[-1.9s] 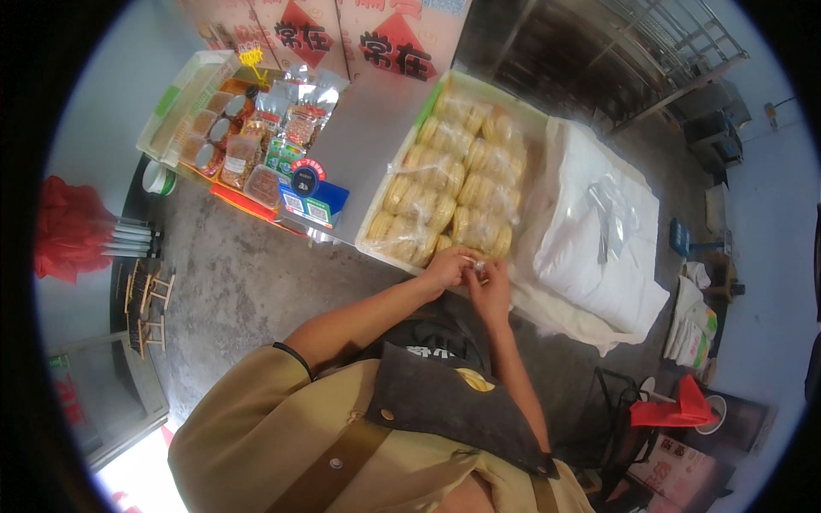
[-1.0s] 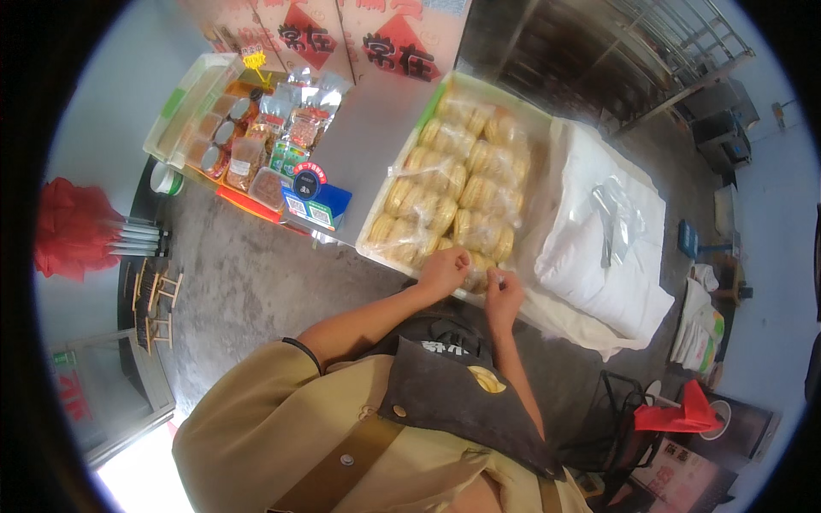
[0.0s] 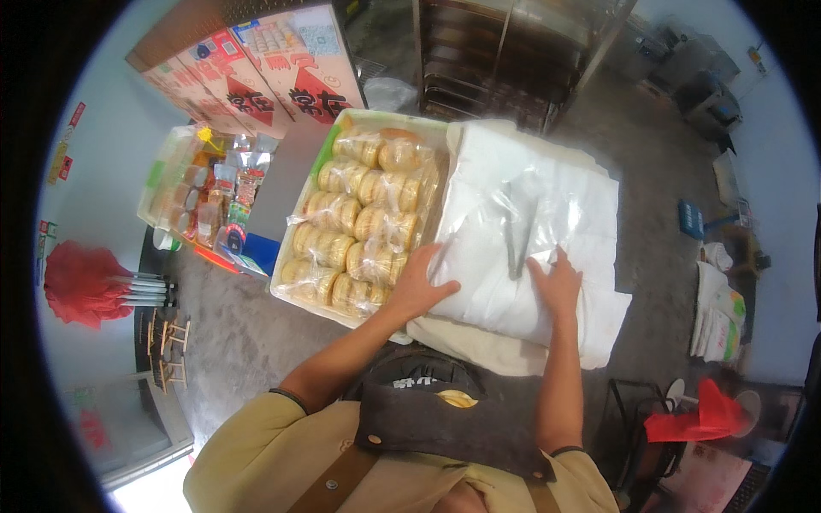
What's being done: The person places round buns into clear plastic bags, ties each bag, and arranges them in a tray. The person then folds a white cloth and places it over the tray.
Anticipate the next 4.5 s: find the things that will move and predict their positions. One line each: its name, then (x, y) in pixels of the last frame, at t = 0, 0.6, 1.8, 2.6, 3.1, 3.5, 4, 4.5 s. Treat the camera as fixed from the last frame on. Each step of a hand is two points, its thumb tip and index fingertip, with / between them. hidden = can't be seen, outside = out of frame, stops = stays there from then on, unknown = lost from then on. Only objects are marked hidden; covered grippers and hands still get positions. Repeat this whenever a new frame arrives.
empty clear plastic bags: (536, 212) (520, 209) (646, 216) (496, 229) (497, 236) (511, 162) (443, 159) (441, 160)
metal tongs: (517, 237) (506, 243) (632, 283) (505, 306) (495, 347) (461, 335) (365, 296) (431, 194)
left hand: (451, 286)/(439, 251) (442, 257)/(440, 257) (458, 225)/(449, 214) (493, 277)/(477, 246) (454, 283)/(481, 269) (430, 284)/(459, 274) (333, 255)/(363, 251) (413, 143)/(431, 159)
right hand: (531, 263)/(560, 250) (522, 225)/(532, 227) (641, 256)/(634, 258) (514, 285)/(506, 276) (541, 252)/(527, 243) (529, 178)/(521, 161) (450, 199)/(456, 189) (473, 228)/(477, 207)

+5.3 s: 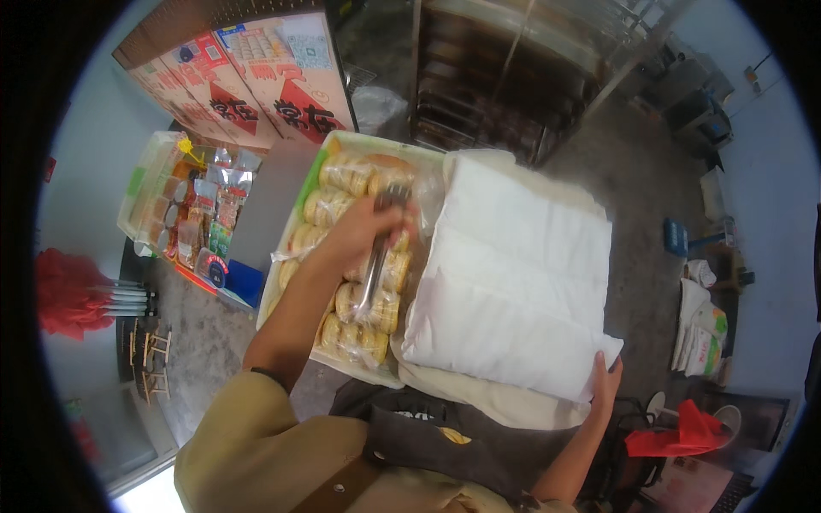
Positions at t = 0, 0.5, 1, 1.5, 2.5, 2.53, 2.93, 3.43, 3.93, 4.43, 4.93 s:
metal tongs: (378, 254) (396, 355) (366, 415) (426, 323) (373, 370) (373, 372) (360, 383) (359, 382) (377, 402) (375, 401) (379, 414)
white quilted cloth: (513, 282) (507, 303) (493, 319) (567, 253) (503, 281) (503, 282) (510, 283) (513, 262) (503, 289) (517, 282) (515, 256)
beige cloth: (494, 401) (494, 401) (494, 401) (494, 401) hidden hidden hidden (524, 378) (520, 379) (516, 379) (512, 380)
left hand: (401, 212)/(410, 213) (416, 368)/(417, 351) (397, 387)/(391, 387) (503, 215)/(502, 213) (415, 335)/(400, 344) (416, 338)/(401, 346) (405, 358)/(389, 355) (392, 325)/(390, 334) (422, 366)/(403, 375) (419, 357)/(403, 369) (420, 355)/(416, 371)
right hand: (601, 352)/(613, 349) (590, 426)/(585, 411) (554, 422)/(553, 414) (717, 308)/(717, 296) (559, 385)/(558, 382) (559, 387)/(558, 382) (586, 382)/(595, 373) (627, 326)/(621, 320) (572, 395)/(564, 386) (623, 365)/(606, 358) (627, 330)/(614, 326)

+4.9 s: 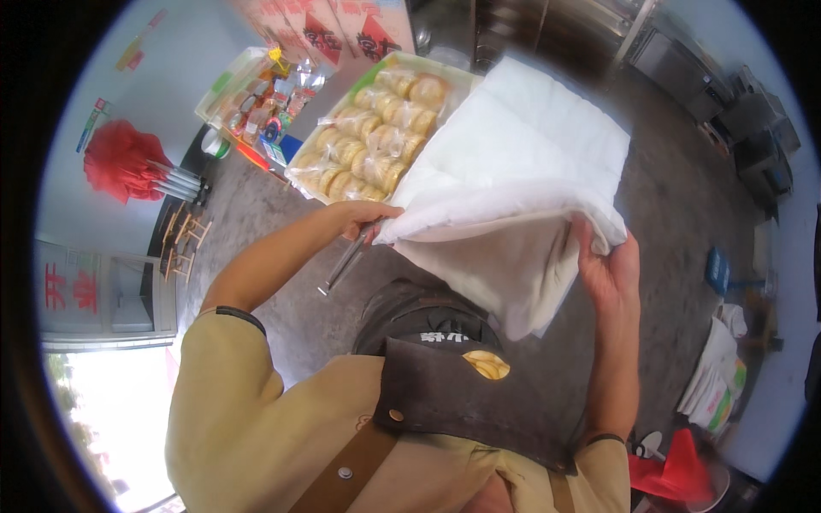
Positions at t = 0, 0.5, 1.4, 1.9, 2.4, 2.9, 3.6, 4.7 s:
metal tongs: (349, 258) (362, 249) (363, 247) (340, 257) (361, 294) (368, 284) outside (258, 170)
white quilted cloth: (520, 160) (523, 163) (520, 175) (516, 188) (514, 194) (511, 192) outside (391, 129)
beige cloth: (475, 233) (496, 249) (485, 266) (478, 282) (478, 288) (478, 293) (583, 33) (359, 210)
left hand: (405, 213)/(398, 230) (408, 216)/(402, 226) (390, 222)/(393, 230) (396, 239)/(391, 250) (397, 228)/(399, 247) (404, 222)/(398, 228) outside (286, 131)/(287, 131)
right hand: (609, 216)/(591, 202) (615, 242)/(600, 231) (620, 267)/(603, 258) (606, 285)/(592, 279) (588, 304)/(577, 301) (598, 295)/(588, 293) (747, 73)/(743, 65) (423, 205)/(438, 196)

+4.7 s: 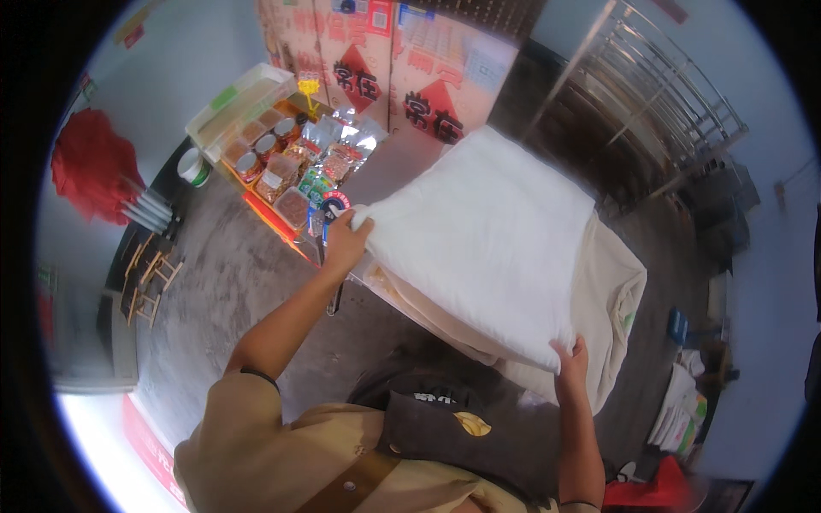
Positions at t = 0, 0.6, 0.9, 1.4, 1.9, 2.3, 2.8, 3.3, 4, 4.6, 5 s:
metal tongs: (332, 272) (333, 328) (310, 316) (339, 315) (462, 295) (468, 298) stops
beige cloth: (436, 321) (526, 286) (570, 268) stops
beige cloth: (605, 308) (605, 308) (605, 308) (605, 308) (590, 322) (586, 320) (604, 320) (576, 316) stops
left hand: (371, 224)/(364, 220) (358, 276)/(350, 273) (364, 299)/(345, 283) (399, 300)/(386, 282) (494, 305)/(493, 285) (530, 341)/(538, 315) (537, 356)/(546, 328) (538, 359)/(546, 327) (539, 375)/(546, 354) (534, 399)/(541, 375) (534, 397)/(541, 376)
right hand: (550, 345)/(557, 335) (506, 375)/(521, 366) (491, 384)/(502, 367) (564, 358)/(572, 345) (620, 346)/(619, 348) (619, 342)/(623, 341) (646, 304)/(650, 287) (628, 312)/(634, 309) (587, 303)/(592, 292) (631, 273)/(634, 271) (644, 259)/(647, 253)

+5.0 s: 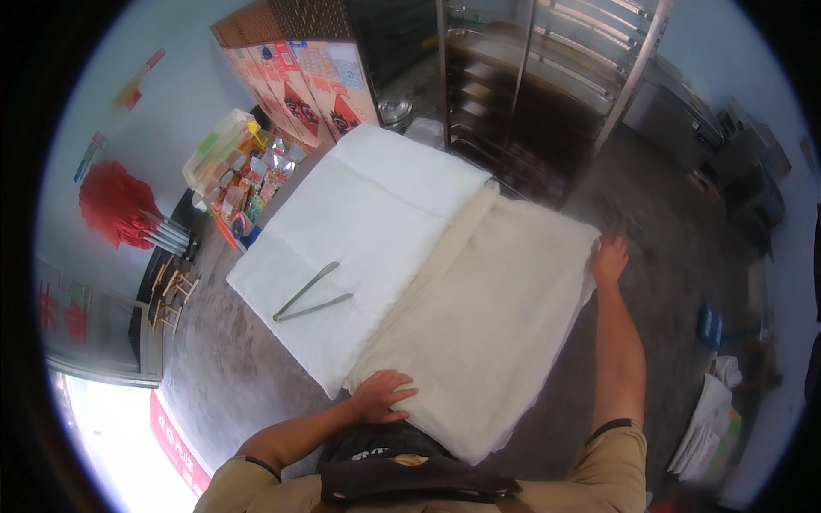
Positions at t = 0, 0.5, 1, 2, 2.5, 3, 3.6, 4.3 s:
beige cloth: (485, 321) (479, 323) (489, 326) (503, 342) (482, 326) stops
left hand: (406, 414)/(415, 391) (396, 387)/(375, 354) (401, 367)/(384, 332) (411, 353)/(404, 347) (366, 351)/(373, 354) (367, 350)/(372, 352) (363, 350)/(370, 351) (360, 347)/(364, 336)
right hand: (603, 242)/(606, 232) (573, 266)/(592, 245) (544, 333)/(571, 320) (582, 348)/(593, 340) (554, 325)/(567, 317) (556, 324)/(573, 315) (497, 416)/(516, 408) (493, 442)/(493, 432)

